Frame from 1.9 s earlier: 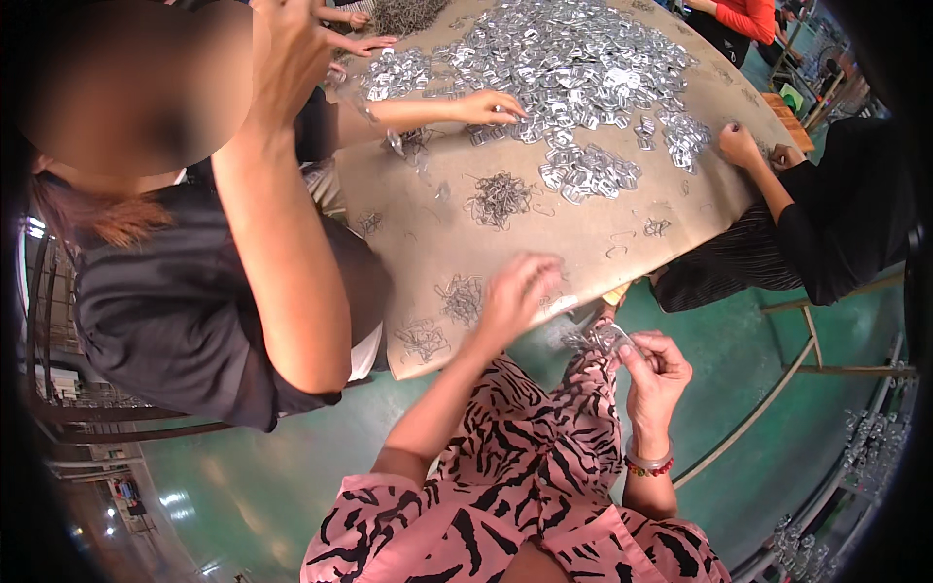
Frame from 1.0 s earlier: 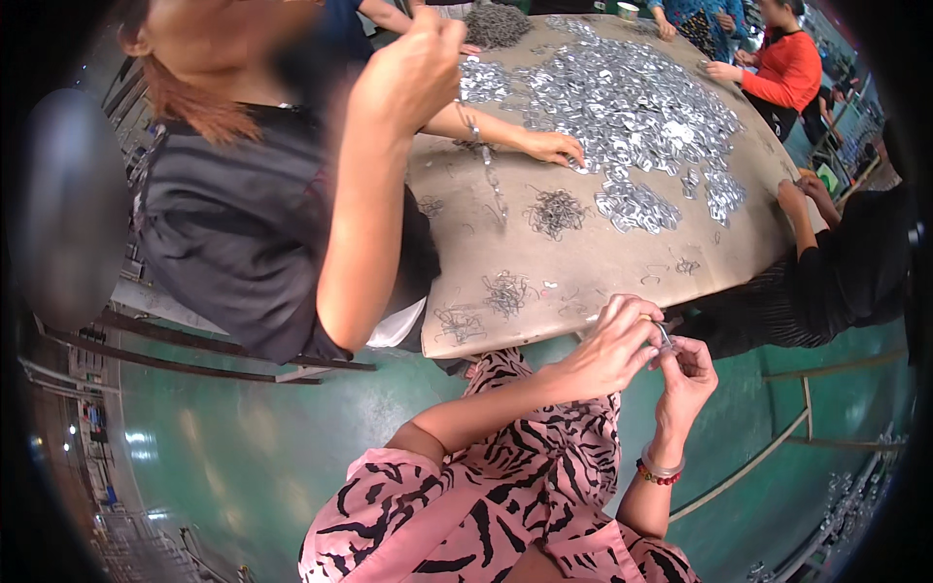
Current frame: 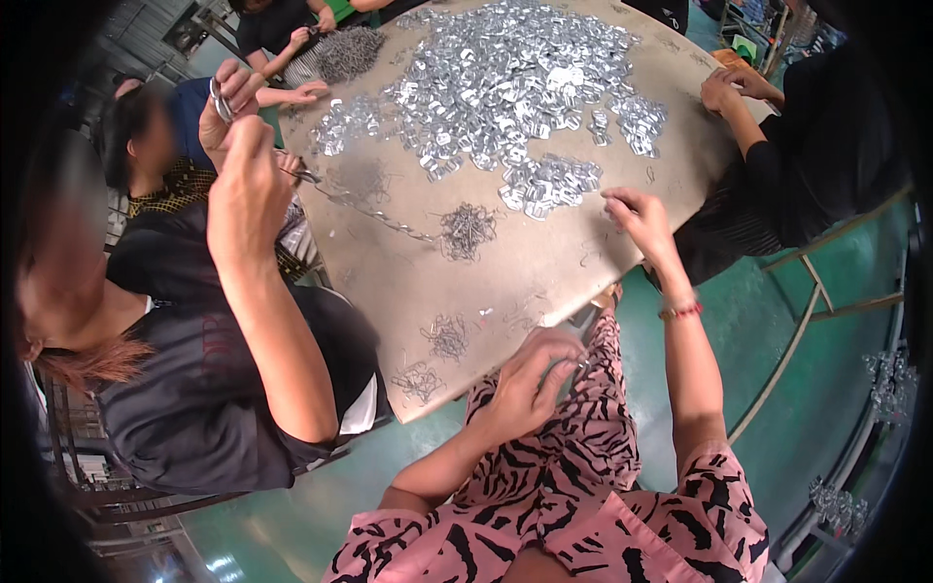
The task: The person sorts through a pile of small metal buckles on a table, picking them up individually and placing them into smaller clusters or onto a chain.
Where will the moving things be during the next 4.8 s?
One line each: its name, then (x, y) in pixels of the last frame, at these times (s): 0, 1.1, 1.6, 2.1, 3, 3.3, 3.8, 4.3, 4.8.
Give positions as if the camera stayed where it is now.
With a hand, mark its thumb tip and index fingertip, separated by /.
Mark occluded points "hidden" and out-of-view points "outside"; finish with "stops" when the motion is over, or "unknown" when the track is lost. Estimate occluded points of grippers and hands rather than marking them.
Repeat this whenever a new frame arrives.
chain of metal buckles: (580, 364) (591, 338) (585, 356) (584, 374) (566, 366) (586, 374) (678, 448) (839, 537) hidden
left hand: (572, 361)/(573, 357) (578, 364)/(577, 358) (574, 363)/(576, 342) (504, 274)/(508, 264) (553, 324)/(550, 313) (591, 340)/(587, 329) (721, 371)/(737, 361) (616, 349)/(622, 346) (575, 327)/(582, 322)
right hand: (610, 204)/(607, 197) (610, 329)/(610, 317) (613, 357)/(620, 344) (599, 375)/(605, 363) (597, 347)/(600, 323) (602, 338)/(602, 318) (719, 387)/(732, 363) unknown

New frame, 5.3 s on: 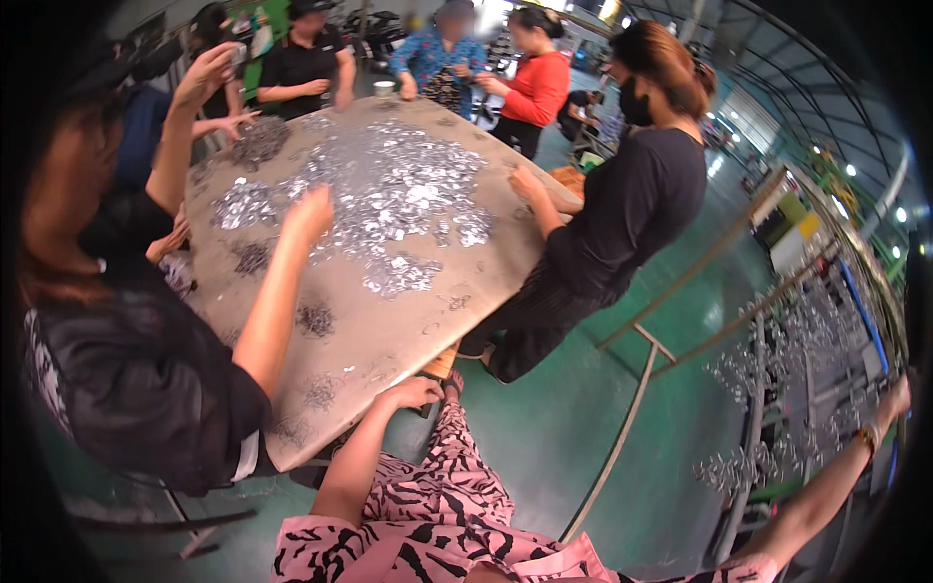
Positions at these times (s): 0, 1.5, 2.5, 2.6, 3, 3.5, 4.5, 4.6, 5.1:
tangled bunch of wire hooks: (315, 319) (315, 319) (353, 303) (354, 297) (346, 283) (348, 274) stops
left hand: (438, 398)/(441, 394) (346, 329)/(336, 306) (344, 310)/(340, 297) (342, 293)/(340, 286) (340, 277)/(335, 270) (342, 268)/(343, 263) (347, 265)/(346, 248) (347, 263)/(347, 246) (342, 261)/(344, 257)
right hand: (868, 375)/(874, 376) (581, 314)/(582, 297) (351, 283)/(346, 292) (362, 274)/(352, 281) (353, 271)/(350, 266) (357, 264)/(354, 269) (358, 257)/(355, 258) (359, 258)/(356, 260) (366, 266)/(361, 254)

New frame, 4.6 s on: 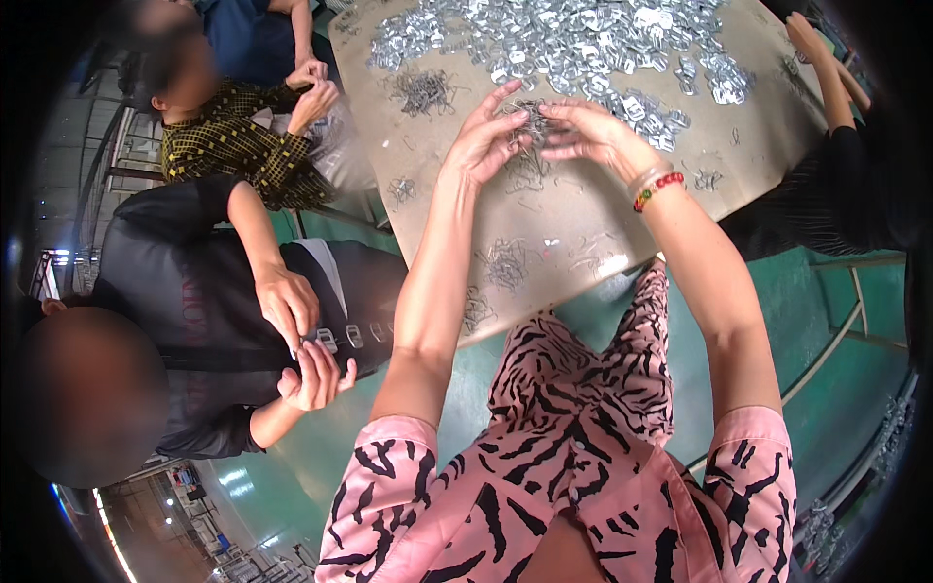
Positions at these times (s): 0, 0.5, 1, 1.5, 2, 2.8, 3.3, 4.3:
left hand: (523, 115)/(521, 92) (517, 112)/(521, 104) (529, 107)/(528, 101) (515, 103)/(507, 97) (521, 245)/(521, 238) (515, 245)/(519, 233) (546, 251)/(551, 242) (594, 235)/(588, 225)
right hand: (539, 107)/(537, 108) (553, 115)/(544, 100) (550, 108)/(541, 101) (538, 126)/(532, 104) (685, 196)/(669, 175) (740, 263)/(734, 247) (659, 131)/(666, 122) (604, 252)/(604, 230)

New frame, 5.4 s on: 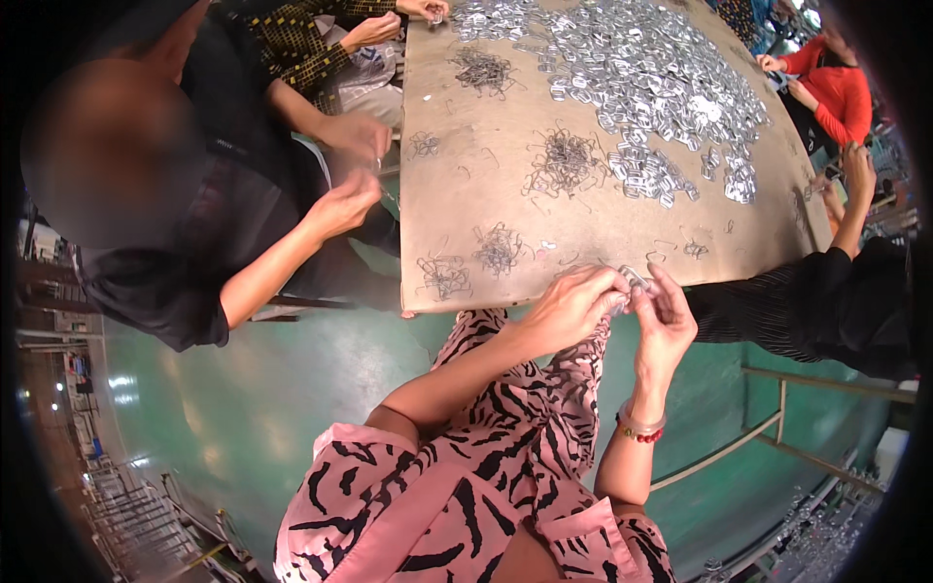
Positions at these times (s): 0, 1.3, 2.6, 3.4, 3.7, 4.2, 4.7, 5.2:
chain of metal buckles: (628, 284) (633, 338) (606, 300) (623, 332) (628, 340) (640, 334) (633, 330) (619, 346)
left hand: (619, 296)/(619, 288) (628, 337)/(627, 327) (603, 295)/(602, 288) (587, 247)/(588, 239) (574, 202)/(573, 195) (631, 329)/(632, 321) (630, 329)/(630, 320) (618, 339)/(617, 332)
right hand: (637, 289)/(649, 267) (631, 337)/(641, 325) (655, 224)/(663, 207) (638, 346)/(648, 334) (639, 348)/(647, 339) (640, 337)/(650, 326) (667, 316)/(665, 307) (656, 195)/(654, 171)

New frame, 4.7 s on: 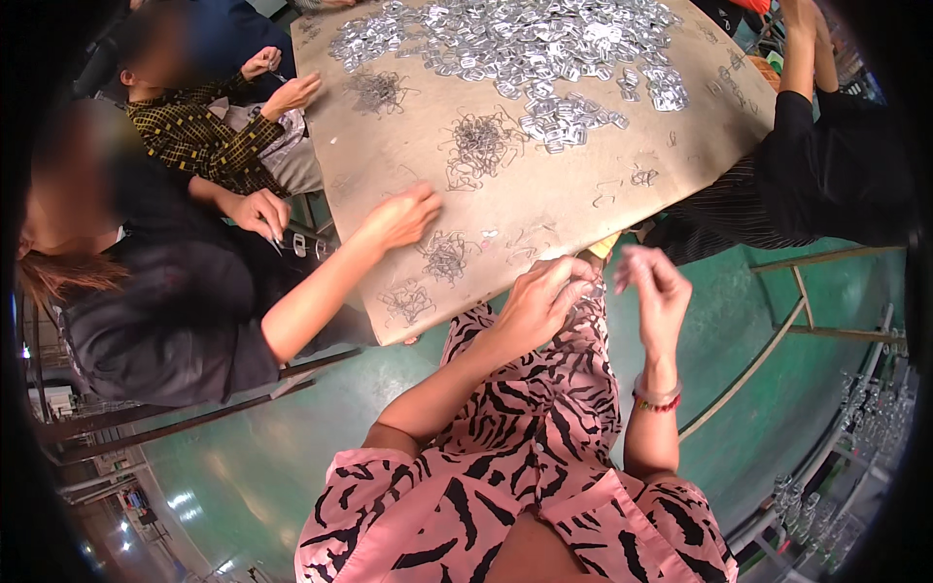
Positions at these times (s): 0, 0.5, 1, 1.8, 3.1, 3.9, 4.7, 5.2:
chain of metal buckles: (592, 286) (585, 306) (597, 260) (605, 277) (610, 282) (596, 292) (565, 299) (570, 297)
left hand: (588, 287)/(586, 277) (581, 300)/(579, 293) (588, 284)/(586, 274) (464, 195)/(463, 192) (599, 286)/(600, 280) (592, 298)/(590, 290) (497, 240)/(499, 223) (467, 215)/(466, 207)
right hand: (626, 257)/(620, 249) (582, 138)/(571, 115) (609, 265)/(612, 247) (622, 281)/(626, 267) (644, 226)/(637, 230) (608, 215)/(616, 182) (594, 303)/(593, 292) (584, 300)/(584, 288)

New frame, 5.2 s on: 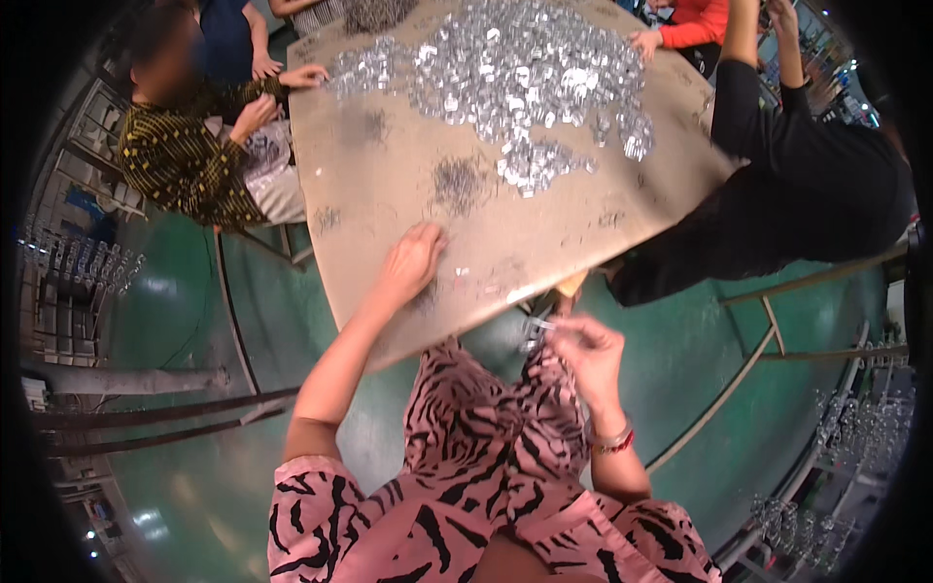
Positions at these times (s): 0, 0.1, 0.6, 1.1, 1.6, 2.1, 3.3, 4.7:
chain of metal buckles: (538, 331) (538, 329) (553, 334) (550, 342) (545, 345) (545, 353) (533, 323) (561, 308)
silver metal buckle: hidden hidden hidden hidden hidden (559, 209) (545, 315) (562, 301)
left hand: (442, 252)/(441, 244) (481, 269)/(479, 266) (548, 332)/(552, 324) (545, 340)/(549, 331) (543, 342)/(543, 334) (539, 343)/(541, 335) (438, 236)/(437, 227) (553, 318)/(552, 308)
right hand: (551, 334)/(551, 323) (557, 332)/(557, 320) (558, 337)/(564, 325) (547, 183)/(530, 170) (552, 185)/(553, 176) (561, 208)/(558, 197) (557, 321)/(558, 305) (567, 313)/(570, 301)

